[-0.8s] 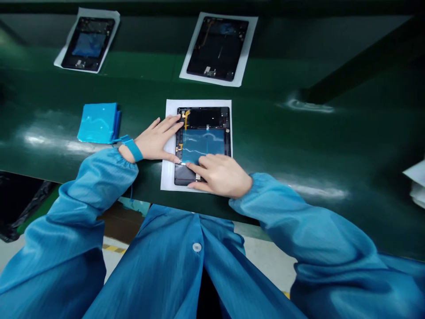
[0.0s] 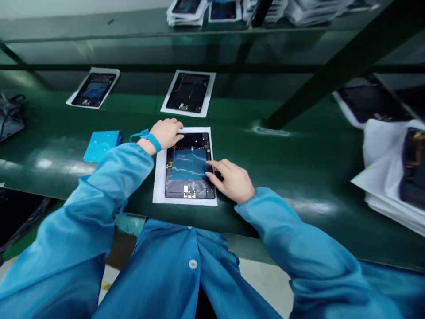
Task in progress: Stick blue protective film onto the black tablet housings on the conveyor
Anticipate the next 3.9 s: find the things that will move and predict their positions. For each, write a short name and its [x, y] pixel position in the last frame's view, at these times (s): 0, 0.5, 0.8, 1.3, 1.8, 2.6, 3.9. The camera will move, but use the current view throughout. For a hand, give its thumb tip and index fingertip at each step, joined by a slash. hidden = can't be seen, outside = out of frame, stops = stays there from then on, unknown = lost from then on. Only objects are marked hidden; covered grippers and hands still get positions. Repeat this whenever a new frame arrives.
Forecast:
black tablet housing on white sheet: [188, 166] [187, 168] [189, 141] [226, 83] [222, 91] [215, 93] [215, 93]
black tablet housing on white sheet: [189, 92] [189, 92] [189, 92] [173, 92] [167, 91] [178, 160] [181, 162]
left hand: [180, 139]/[179, 131] [182, 127]/[181, 129] [177, 102]/[177, 104] [153, 99]/[145, 96] [150, 98]/[143, 97] [151, 166]/[149, 170] [170, 150]/[165, 157]
right hand: [207, 174]/[206, 164] [209, 171]/[210, 154] [212, 155]/[208, 160] [243, 92]/[243, 97] [229, 110]/[233, 102] unknown

